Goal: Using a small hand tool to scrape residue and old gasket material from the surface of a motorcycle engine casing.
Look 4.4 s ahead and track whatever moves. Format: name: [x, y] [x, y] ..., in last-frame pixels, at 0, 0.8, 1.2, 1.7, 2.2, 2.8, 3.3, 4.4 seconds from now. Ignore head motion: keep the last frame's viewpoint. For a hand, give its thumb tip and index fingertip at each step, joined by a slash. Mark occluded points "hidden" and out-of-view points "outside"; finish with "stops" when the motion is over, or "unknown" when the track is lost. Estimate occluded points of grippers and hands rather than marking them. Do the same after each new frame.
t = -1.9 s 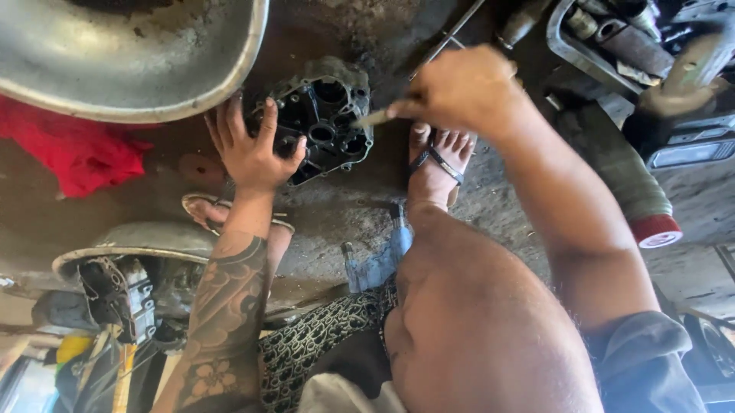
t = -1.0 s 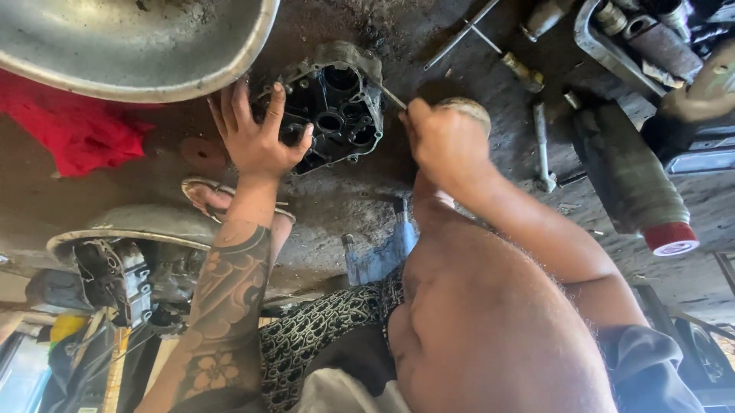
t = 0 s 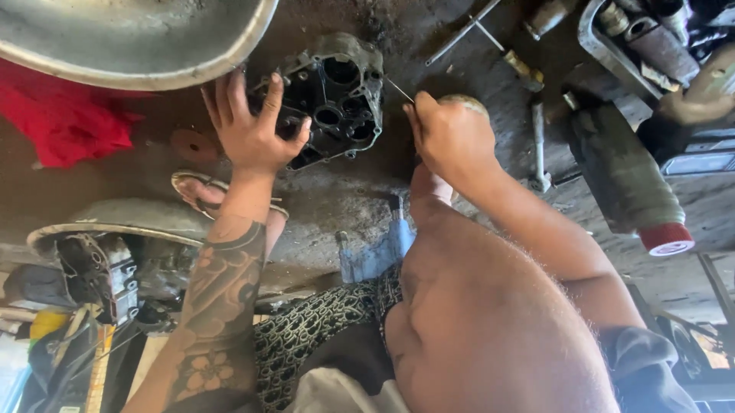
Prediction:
yellow-handled scraper knife: [404, 94] [397, 110] [391, 110] [396, 105] [382, 60] [381, 67] [380, 89] [367, 82]
left hand: [309, 114]/[281, 75] [309, 114]/[280, 74] [309, 114]/[279, 74] [307, 113]/[279, 74] [305, 116]/[275, 74] [300, 113]/[272, 72] [302, 120]/[268, 73] [302, 116]/[263, 69]
right hand: [413, 112]/[431, 120] [405, 123]/[422, 136] [408, 126]/[415, 122] [403, 119]/[415, 126] [403, 71]/[415, 84] [401, 73]/[421, 93] [395, 100]/[401, 125] [377, 101]/[385, 122]

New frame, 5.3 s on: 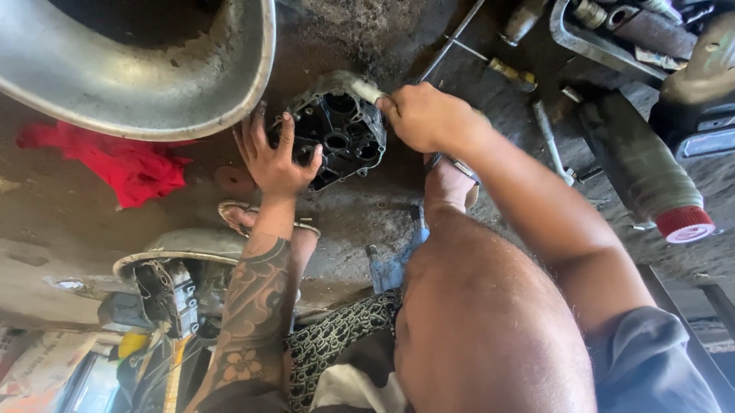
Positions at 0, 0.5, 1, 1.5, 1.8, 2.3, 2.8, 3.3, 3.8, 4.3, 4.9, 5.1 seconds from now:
yellow-handled scraper knife: [372, 94] [365, 84] [356, 91] [409, 67] [450, 114] [410, 117] [405, 108] [405, 114] [403, 122] [406, 109] [396, 115] [393, 114]
left hand: [319, 143]/[291, 112] [319, 143]/[291, 111] [321, 142]/[292, 109] [327, 147]/[299, 115] [327, 185]/[269, 166] [345, 168]/[274, 155] [345, 173]/[279, 157] [344, 171]/[277, 157] [344, 172]/[274, 159] stops
right hand: [384, 104]/[405, 123] [382, 89]/[404, 101] [372, 83]/[395, 92] [416, 87]/[428, 99] [447, 134]/[454, 121] [417, 118]/[437, 119] [416, 118]/[442, 122] [421, 123]/[438, 128] [414, 129]/[437, 136] [413, 121]/[430, 128] [409, 124]/[426, 132] [403, 127]/[420, 134]

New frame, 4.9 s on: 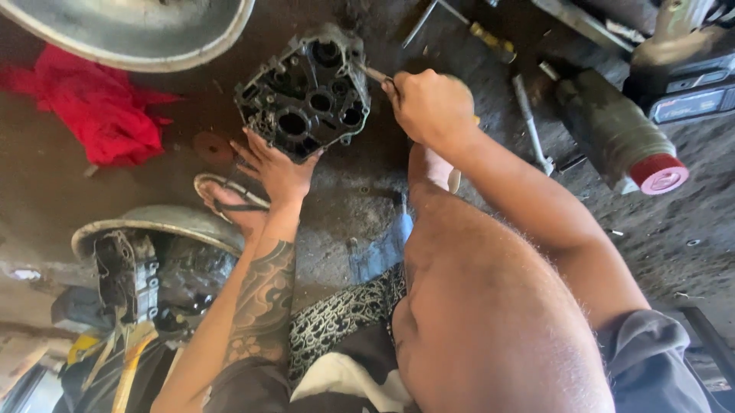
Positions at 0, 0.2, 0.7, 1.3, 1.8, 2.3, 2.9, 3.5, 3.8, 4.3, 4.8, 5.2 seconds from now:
metal motorcycle engine casing: [305, 94] [306, 93] [310, 96] [311, 93] [300, 97] [273, 117] [298, 121] [307, 116] [308, 123] [302, 119] [310, 121] [305, 115]
yellow-handled scraper knife: [379, 77] [376, 77] [384, 66] [383, 72] [389, 79] [392, 100] [362, 91] [353, 91] [379, 63] [364, 91] [367, 85] [359, 82]
left hand: [321, 151]/[251, 130] [320, 152]/[252, 131] [322, 154]/[254, 132] [324, 153]/[256, 131] [313, 162]/[237, 132] [264, 203]/[234, 149] [275, 194]/[269, 140] [307, 174]/[301, 151] [286, 176]/[291, 146] [298, 174]/[282, 145] [313, 180]/[296, 152] [295, 187]/[291, 149]
right hand: [392, 86]/[409, 97] [386, 90]/[403, 99] [394, 77]/[410, 88] [395, 81]/[416, 91] [399, 90]/[414, 102] [405, 109]/[406, 107] [377, 96]/[393, 108] [372, 95]/[391, 113] [384, 73]/[398, 79] [384, 92]/[400, 113] [389, 90]/[407, 97] [381, 89]/[399, 109]

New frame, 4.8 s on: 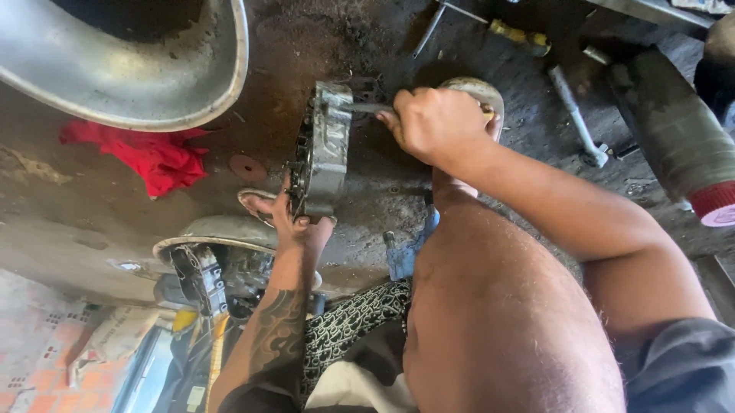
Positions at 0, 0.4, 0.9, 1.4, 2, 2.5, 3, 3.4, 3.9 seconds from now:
yellow-handled scraper knife: [372, 108] [360, 112] [368, 106] [368, 108] [358, 102] [362, 97] [364, 109] [374, 63] [364, 136]
left hand: [332, 203]/[314, 179] [313, 217]/[308, 178] [311, 193]/[316, 180] [264, 203]/[300, 166] [311, 224]/[309, 176] [301, 222]/[303, 170] [285, 222]/[309, 170] [312, 231]/[299, 168] [312, 230]/[306, 176]
right hand: [394, 111]/[416, 113] [382, 117]/[406, 131] [384, 110]/[411, 123] [383, 115]/[410, 126] [382, 117]/[410, 121] [381, 106]/[411, 109] [374, 107]/[414, 106] [388, 92]/[418, 92] [379, 143]/[404, 154]

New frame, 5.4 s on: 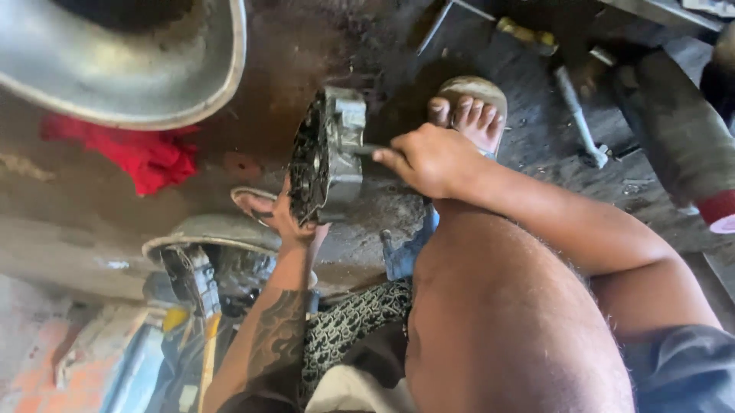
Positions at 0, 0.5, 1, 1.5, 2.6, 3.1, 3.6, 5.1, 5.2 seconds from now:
metal motorcycle engine casing: [328, 155] [330, 153] [328, 152] [327, 153] [328, 154] [333, 154] [333, 153] [341, 144] [343, 142]
yellow-handled scraper knife: [365, 150] [373, 116] [371, 128] [374, 138] [382, 132] [392, 106] [400, 102] [396, 139] [401, 125]
left hand: [318, 224]/[302, 163] [304, 218]/[305, 168] [324, 197]/[294, 166] [314, 230]/[306, 167] [321, 232]/[305, 167] [323, 226]/[304, 164] [295, 220]/[310, 159] [291, 187]/[304, 157] [329, 209]/[296, 158]
right hand: [386, 151]/[410, 164] [386, 134]/[410, 156] [393, 142]/[418, 160] [391, 151]/[417, 166] [402, 142]/[431, 156] [406, 127]/[433, 142] [417, 116]/[427, 114] [408, 142]/[432, 139] [412, 135]/[435, 133]

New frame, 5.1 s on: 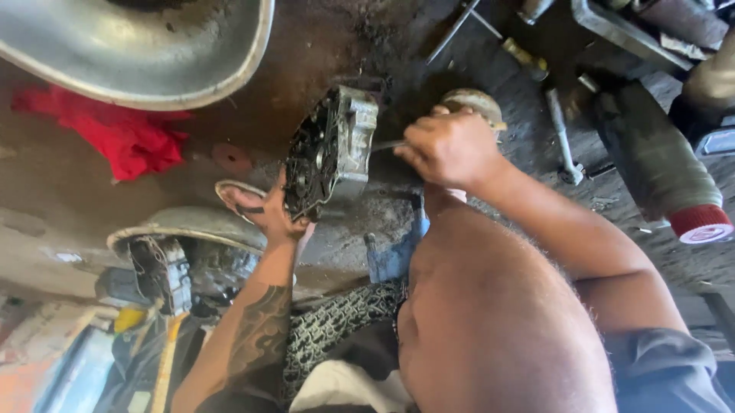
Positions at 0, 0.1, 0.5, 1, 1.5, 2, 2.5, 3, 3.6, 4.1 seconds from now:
yellow-handled scraper knife: [390, 145] [396, 131] [386, 144] [388, 143] [384, 159] [381, 157] [380, 154] [387, 146] [387, 145] [391, 155]
left hand: [276, 189]/[291, 161] [315, 212]/[283, 161] [322, 217]/[288, 154] [323, 215]/[287, 158] [318, 206]/[285, 154] [303, 183]/[271, 164] [311, 214]/[284, 159] [316, 218]/[287, 163] [313, 207]/[282, 162] [316, 218]/[290, 158]
right hand: [401, 148]/[424, 147] [406, 142]/[427, 141] [392, 156]/[414, 157] [396, 153]/[417, 157] [396, 162]/[421, 164] [395, 159]/[417, 161] [387, 160]/[411, 163] [393, 161]/[417, 161] [404, 153]/[431, 153] [411, 161]/[434, 163]

